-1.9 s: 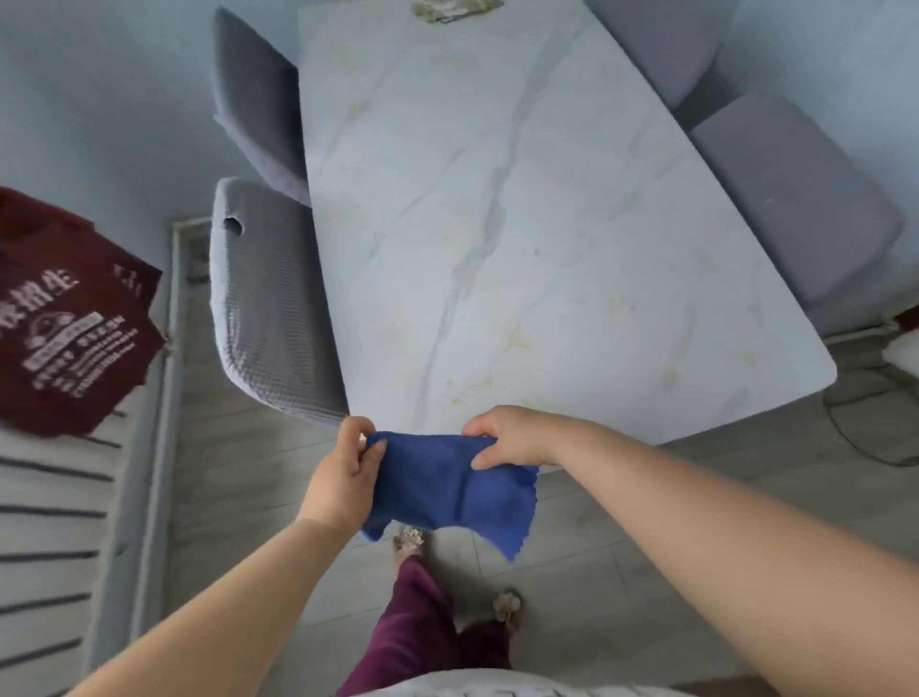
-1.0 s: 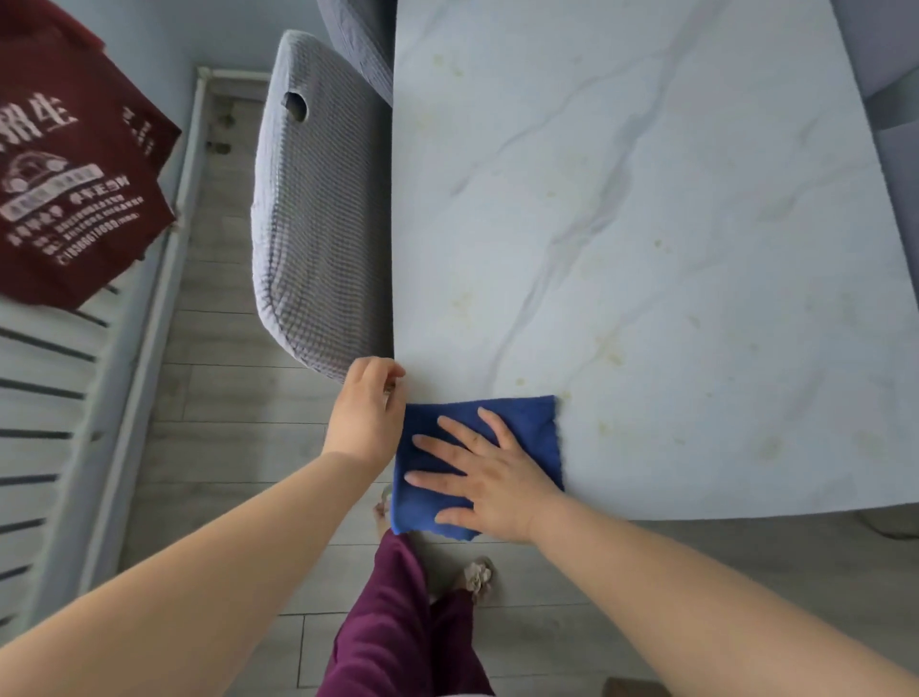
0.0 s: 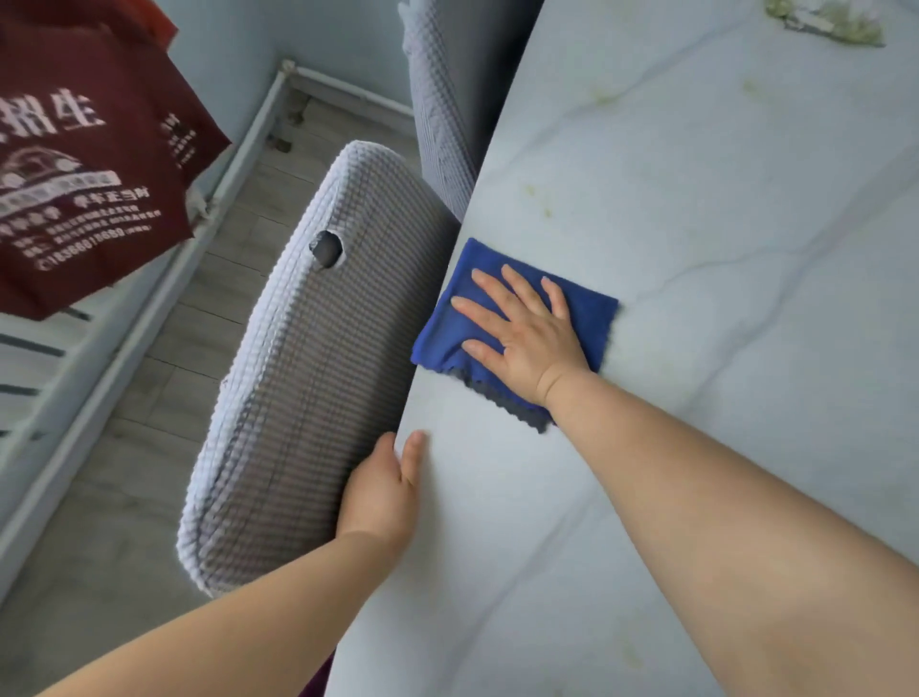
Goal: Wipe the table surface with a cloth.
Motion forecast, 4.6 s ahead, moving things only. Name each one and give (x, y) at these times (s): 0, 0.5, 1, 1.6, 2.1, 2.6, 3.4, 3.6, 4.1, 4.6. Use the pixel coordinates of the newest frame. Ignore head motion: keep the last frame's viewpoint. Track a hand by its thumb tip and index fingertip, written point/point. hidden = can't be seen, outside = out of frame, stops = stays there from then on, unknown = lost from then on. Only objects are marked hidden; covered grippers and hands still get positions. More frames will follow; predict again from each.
blue cleaning cloth: (514, 331) (540, 243) (540, 474) outside (601, 470) (617, 272) outside (609, 616) (672, 313) (678, 467)
left hand: (415, 429)/(413, 439) (416, 427)/(406, 469) (408, 433)/(394, 436) (478, 532)/(471, 471) (475, 527)/(460, 469) (472, 525)/(461, 467) (482, 534)/(463, 470) stops
right hand: (472, 338)/(460, 293) (490, 242)/(489, 203) (486, 484)/(483, 425) outside (561, 495)/(536, 446) (574, 278)/(568, 234) outside (562, 652)/(541, 581) (628, 318)/(629, 271) (629, 465)/(638, 411)

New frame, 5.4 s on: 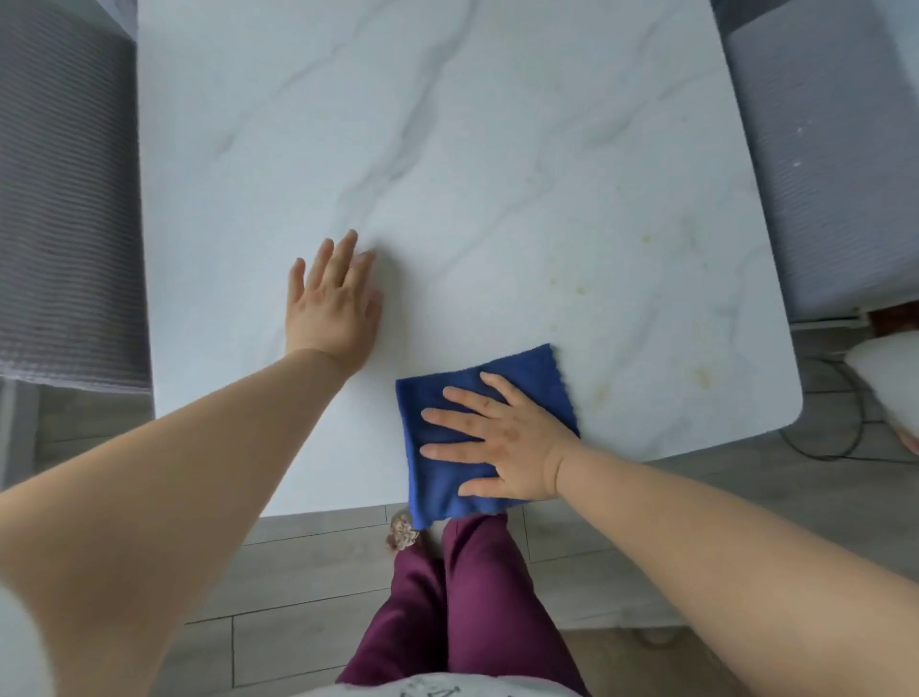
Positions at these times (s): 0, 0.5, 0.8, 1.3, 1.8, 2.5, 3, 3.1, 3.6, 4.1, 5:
blue cleaning cloth: (487, 431) (486, 240) (466, 111) (478, 92) (512, 289) (506, 324) (462, 102) (460, 79) (531, 187) (587, 375) (597, 116)
left hand: (370, 293)/(363, 252) (386, 262)/(373, 234) (386, 258)/(373, 232) (387, 258)/(373, 231) (388, 261)/(376, 227) (386, 262)/(375, 230) (387, 259)/(372, 232) (386, 259)/(373, 231) (387, 261)/(374, 231) (442, 257)/(433, 214) (513, 221)/(492, 196)
right hand: (463, 479)/(426, 439) (458, 270)/(430, 240) (432, 132)/(409, 103) (430, 91)/(434, 54) (473, 311)/(464, 265) (477, 363)/(446, 320) (421, 119)/(410, 80) (418, 91)/(411, 55) (486, 199)/(483, 155) (546, 408)/(534, 355) (569, 135)/(543, 106)

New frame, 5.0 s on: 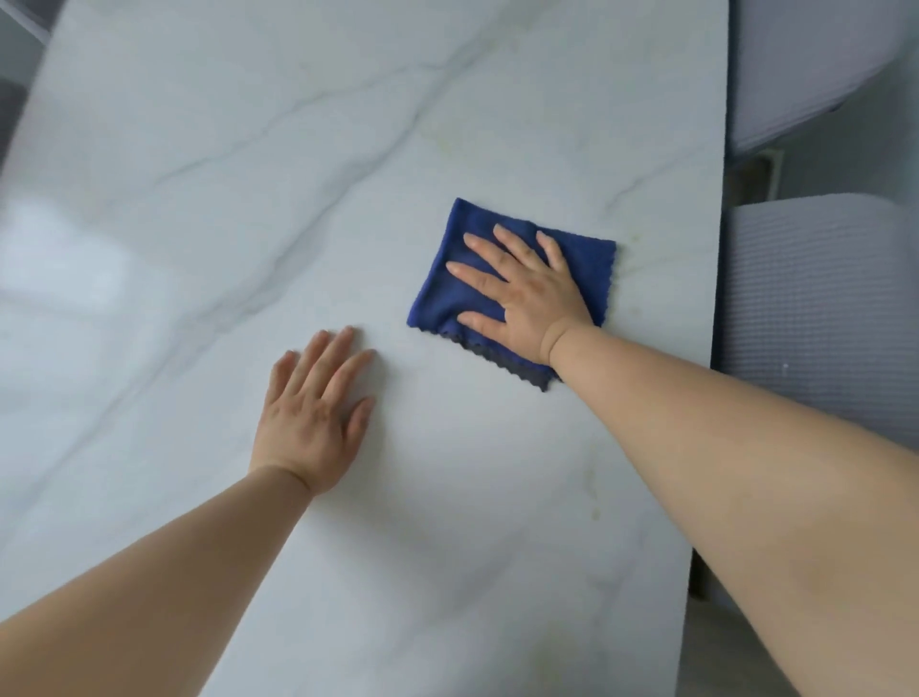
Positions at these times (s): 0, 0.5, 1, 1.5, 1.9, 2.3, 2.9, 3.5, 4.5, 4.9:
blue cleaning cloth: (513, 289) (565, 248) (537, 510) (517, 674) (575, 491) (602, 292) (656, 367) (618, 607) outside outside
left hand: (364, 398)/(361, 354) (366, 397)/(360, 352) (361, 400)/(363, 353) (446, 441)/(450, 387) (461, 411)/(457, 367) (463, 413)/(455, 370) (465, 417)/(457, 370) (475, 445)/(481, 397) outside outside
right hand: (466, 309)/(455, 259) (510, 240)/(526, 195) (481, 529)/(489, 462) outside (552, 540)/(515, 501) (565, 319)/(541, 275) (619, 356)/(643, 308) (578, 603)/(608, 542) outside outside

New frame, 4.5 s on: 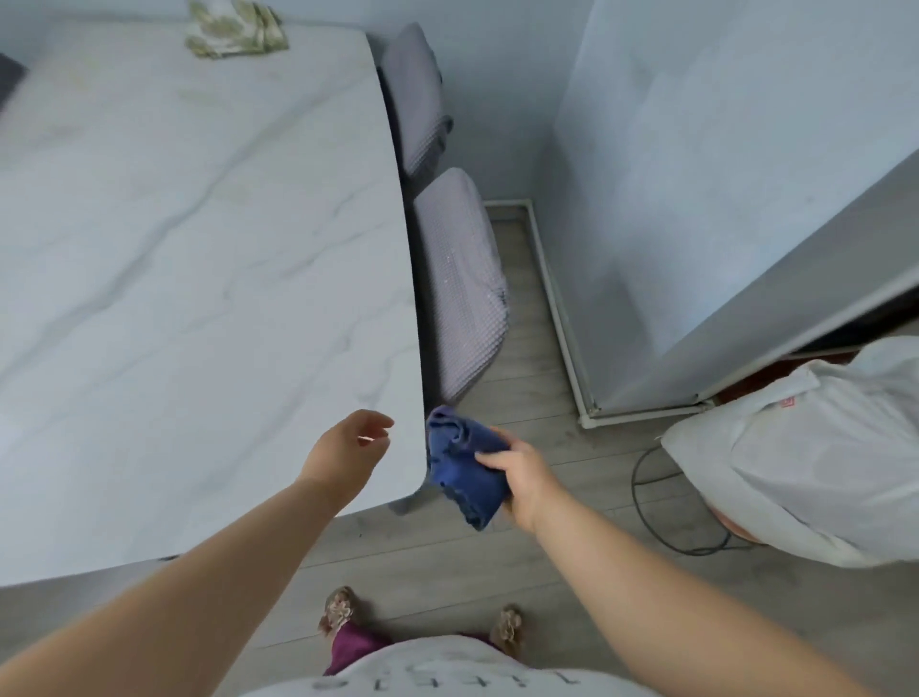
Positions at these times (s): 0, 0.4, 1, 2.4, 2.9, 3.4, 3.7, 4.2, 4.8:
blue cleaning cloth: (465, 464) (645, 419) (640, 277) (412, 114) (368, 156) (327, 177) (216, 180) (166, 178) (355, 170)
left hand: (384, 438)/(393, 427) (630, 389)/(609, 382) (650, 250)/(630, 232) (411, 119)/(378, 120) (361, 188)/(333, 200) (298, 215)/(273, 223) (300, 229)/(279, 241) (300, 230)/(277, 243) (300, 222)/(274, 232)
right hand: (475, 462)/(460, 436) (724, 365)/(628, 378) (662, 259)/(647, 251) (396, 91)/(377, 93) (354, 140)/(330, 149) (347, 192)/(323, 205) (233, 197)/(201, 209) (181, 198)/(146, 205) (381, 182)/(353, 198)

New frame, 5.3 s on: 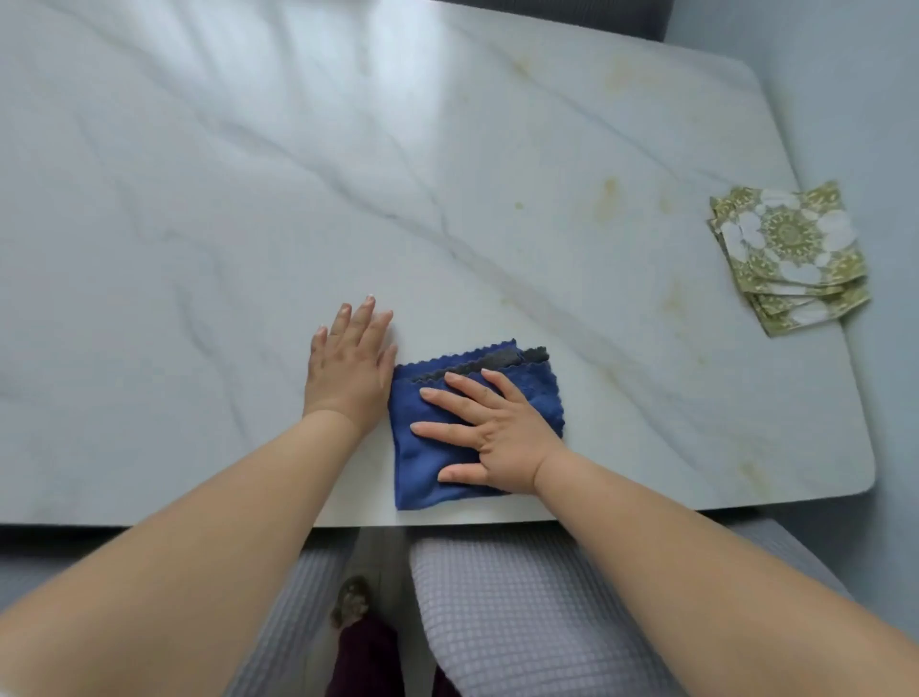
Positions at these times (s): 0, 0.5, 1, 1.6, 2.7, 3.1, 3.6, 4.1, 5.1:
blue cleaning cloth: (475, 425) (511, 193) (521, 236) (580, 463) (619, 169) (659, 271) (707, 427) (813, 427) (808, 417)
stack of green and white patterned mats: (790, 253) (790, 253) (790, 253) (790, 253) (790, 253) (790, 253) (790, 253) (790, 253) (753, 229)
left hand: (385, 344)/(382, 309) (395, 337)/(377, 312) (397, 334)/(377, 310) (413, 340)/(406, 299) (515, 324)/(505, 306) (515, 322)/(503, 305) (511, 329)/(507, 301) (705, 335)/(695, 311) (849, 215)/(810, 216)
right hand: (439, 468)/(417, 423) (474, 215)/(462, 182) (478, 252)/(475, 216) (550, 511)/(523, 457) (585, 184)/(577, 154) (625, 291)/(615, 251) (674, 456)/(655, 403) (776, 436)/(758, 395) (772, 433)/(755, 394)

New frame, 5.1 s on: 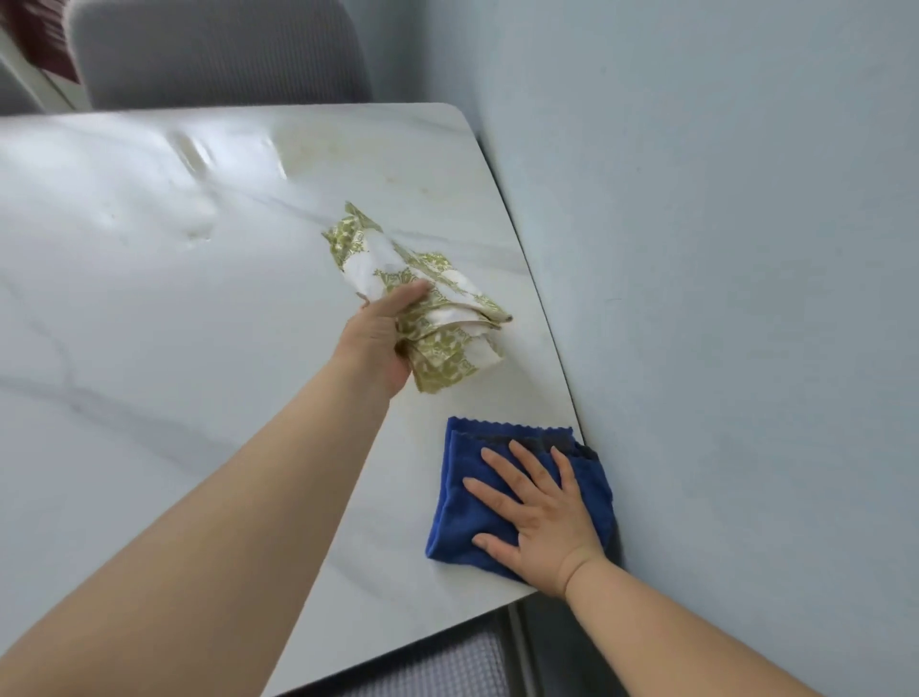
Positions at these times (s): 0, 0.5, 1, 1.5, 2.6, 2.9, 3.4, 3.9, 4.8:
blue cleaning cloth: (521, 497) (507, 434) (459, 311) (423, 183) (357, 200) (342, 123) (319, 240) (274, 131) (232, 207)
stack of green and white patterned mats: (421, 299) (305, 388) (318, 454) (329, 433) stops
left hand: (441, 291)/(428, 290) (262, 423)/(298, 376) (231, 396)/(197, 353) (324, 266)/(312, 240) (251, 260)/(244, 258) (250, 263)/(246, 258) (218, 272)/(216, 253) (169, 272)/(156, 261) (140, 297)/(121, 268)
right hand: (476, 531)/(471, 478) (465, 461)/(458, 407) (426, 337)/(413, 298) (394, 201)/(386, 177) (322, 222)/(314, 193) (299, 126)/(309, 104) (279, 264)/(274, 226) (233, 145)/(241, 119) (191, 228)/(188, 197)

